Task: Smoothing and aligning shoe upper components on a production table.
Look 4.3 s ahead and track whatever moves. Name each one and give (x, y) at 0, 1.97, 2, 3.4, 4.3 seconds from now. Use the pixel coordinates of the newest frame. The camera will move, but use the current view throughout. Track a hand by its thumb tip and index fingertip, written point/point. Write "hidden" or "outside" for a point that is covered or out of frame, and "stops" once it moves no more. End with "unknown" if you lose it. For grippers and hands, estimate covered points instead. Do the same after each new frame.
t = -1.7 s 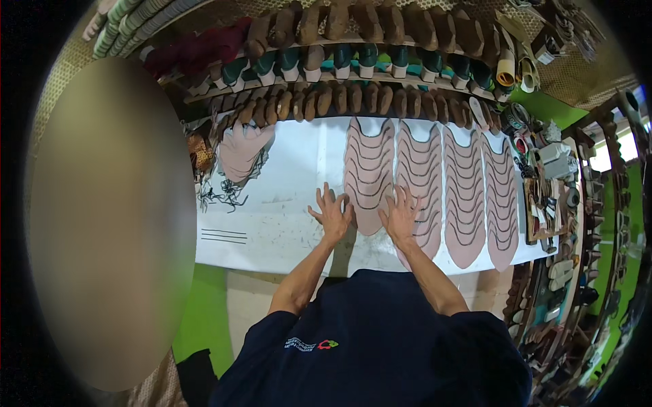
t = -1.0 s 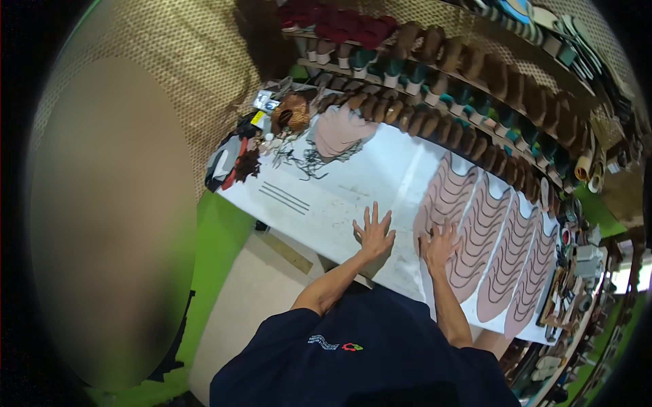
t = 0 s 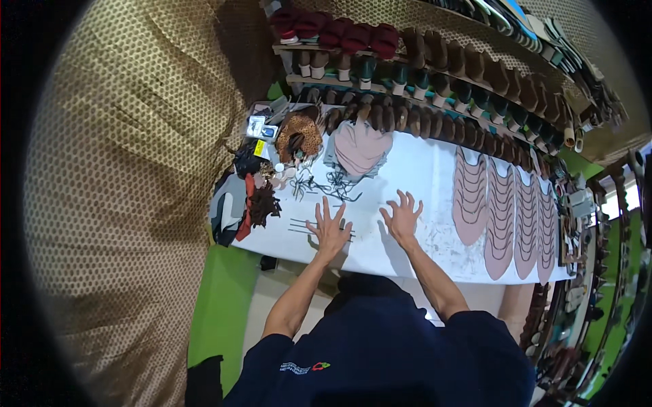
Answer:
pink U-shaped shoe upper: (358, 159) (381, 239) (381, 239) (377, 238) (375, 240)
thin black reinforcement strip: (309, 233) (309, 233) (309, 233) (343, 237) (386, 232)
left hand: (351, 227)/(345, 205) (292, 240)/(289, 232) (291, 242)/(288, 234) (310, 225)/(310, 223) (363, 219)/(365, 214)
right hand: (382, 211)/(388, 205) (379, 256)/(381, 252) (377, 256)/(380, 253) (380, 252)/(383, 247) (388, 237)/(390, 235)

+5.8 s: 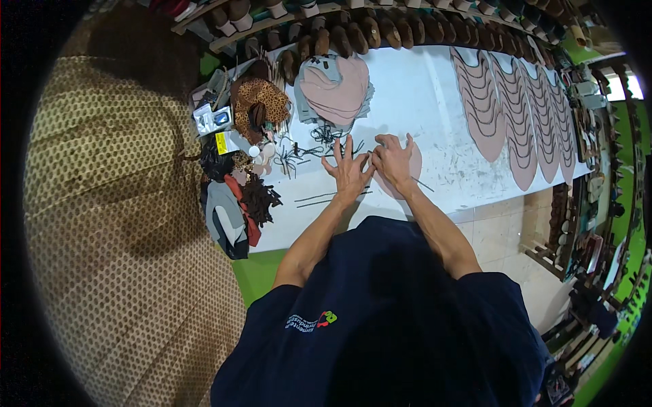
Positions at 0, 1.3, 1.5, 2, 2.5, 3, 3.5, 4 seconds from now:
left hand: (373, 166)/(368, 159) (372, 166)/(370, 151) (367, 163)/(370, 150) (360, 167)/(376, 155) (367, 170)/(375, 155) (366, 172)/(379, 159) (376, 172)/(379, 160) (376, 173)/(382, 161)
right hand: (375, 154)/(376, 153) (388, 165)/(391, 166) stops

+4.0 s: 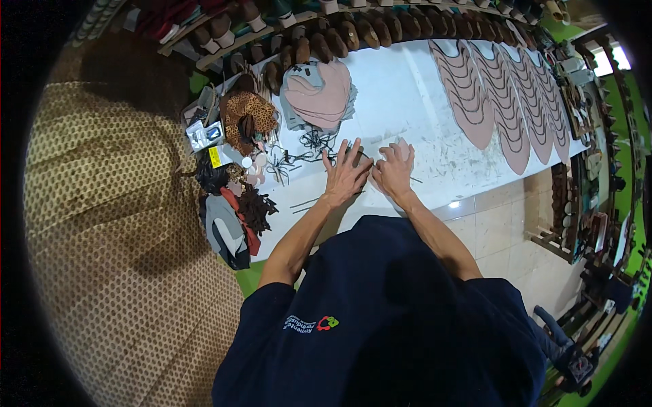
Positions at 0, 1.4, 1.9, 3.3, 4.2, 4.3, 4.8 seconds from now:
pink U-shaped shoe upper: (374, 181) (378, 181) (378, 181) (388, 182) stops
thin black reinforcement strip: (374, 166) (380, 170) (380, 169) (389, 169) stops
right hand: (375, 168)/(379, 167) (384, 175)/(387, 174) (385, 174)/(388, 173) (406, 182)/(409, 175) (410, 170)/(410, 167) (409, 169)/(409, 166) (408, 164)/(409, 161)

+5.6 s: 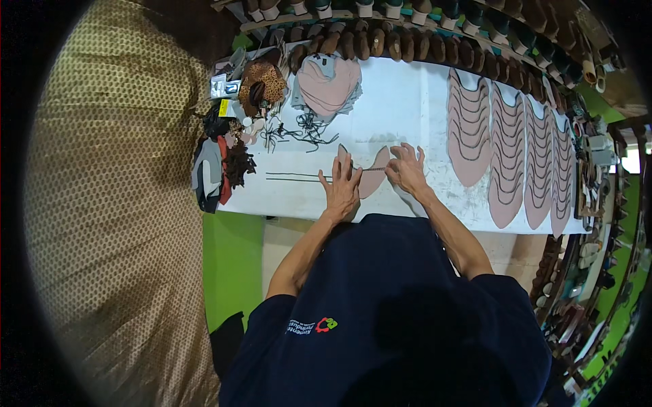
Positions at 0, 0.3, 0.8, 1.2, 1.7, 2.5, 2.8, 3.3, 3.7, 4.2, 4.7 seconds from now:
pink U-shaped shoe upper: (367, 183) (368, 183) (371, 182) (373, 180) (373, 180) (375, 179) stops
thin black reinforcement strip: (369, 170) (368, 170) (370, 168) (370, 169) (371, 168) (374, 166) (376, 162) (375, 163) (377, 159) stops
left hand: (355, 185)/(360, 170) (355, 184)/(361, 169) (360, 187)/(367, 170) (362, 186)/(367, 171) (363, 188)/(368, 170) (367, 184)/(371, 169) (370, 179)/(373, 165) (372, 180)/(374, 167) (374, 173)/(374, 165) stops
right hand: (388, 171)/(390, 170) (387, 169)/(390, 168) (387, 166)/(390, 165) (385, 164)/(389, 163) (384, 160)/(388, 162) (382, 157)/(385, 158) (382, 156)/(386, 156) (380, 157)/(383, 154) (382, 156)/(385, 154) (386, 157)/(388, 154) (387, 153)/(387, 152)

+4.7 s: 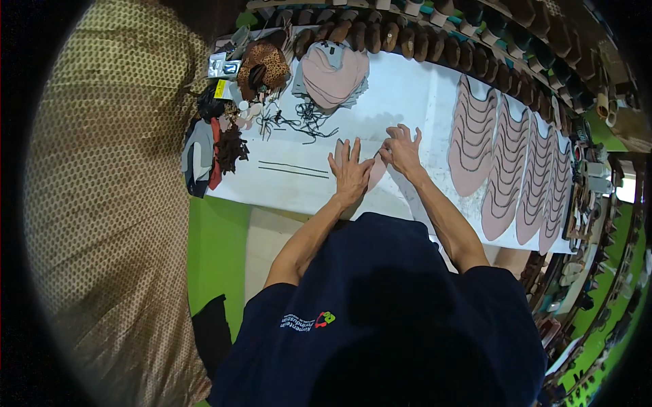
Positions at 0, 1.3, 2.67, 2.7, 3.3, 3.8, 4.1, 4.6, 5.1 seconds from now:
pink U-shaped shoe upper: (375, 174) (377, 172) (361, 180) (361, 180) (358, 181) (357, 183) stops
thin black reinforcement strip: (376, 155) (380, 151) (361, 168) (361, 168) (360, 166) (351, 162) stops
left hand: (368, 169)/(373, 164) (374, 160)/(378, 154) (350, 179)/(349, 166) (350, 180)/(350, 167) (352, 178)/(347, 162) (350, 174)/(347, 157) (349, 174)/(347, 155) stops
right hand: (386, 152)/(386, 151) (384, 149)/(389, 149) (384, 161)/(381, 149) (384, 161)/(381, 148) (370, 181)/(365, 171) (357, 171)/(354, 166) (353, 168)/(356, 165) (353, 164)/(358, 162) (355, 171)/(358, 170)

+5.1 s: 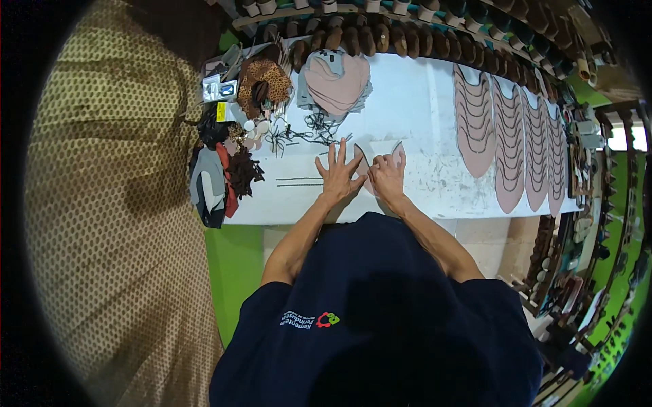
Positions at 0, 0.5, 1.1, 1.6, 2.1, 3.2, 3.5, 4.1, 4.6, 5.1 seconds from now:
pink U-shaped shoe upper: (372, 185) (370, 182) (366, 176) (364, 175) (375, 181) (371, 180) (370, 177) (381, 178) (383, 178) (387, 180)
thin black reinforcement strip: (368, 164) (369, 166) (366, 157) (363, 153) (375, 167) (373, 166) (373, 165) (382, 165) (385, 166) (390, 168)
right hand: (373, 173)/(375, 172) (372, 178)/(373, 166) (371, 176)/(369, 160) (366, 172)/(366, 155) (389, 177)/(392, 158) (371, 181)/(370, 167) (371, 180)/(371, 168) (397, 166)/(408, 156) (405, 164)/(409, 166) (406, 172)/(415, 168)

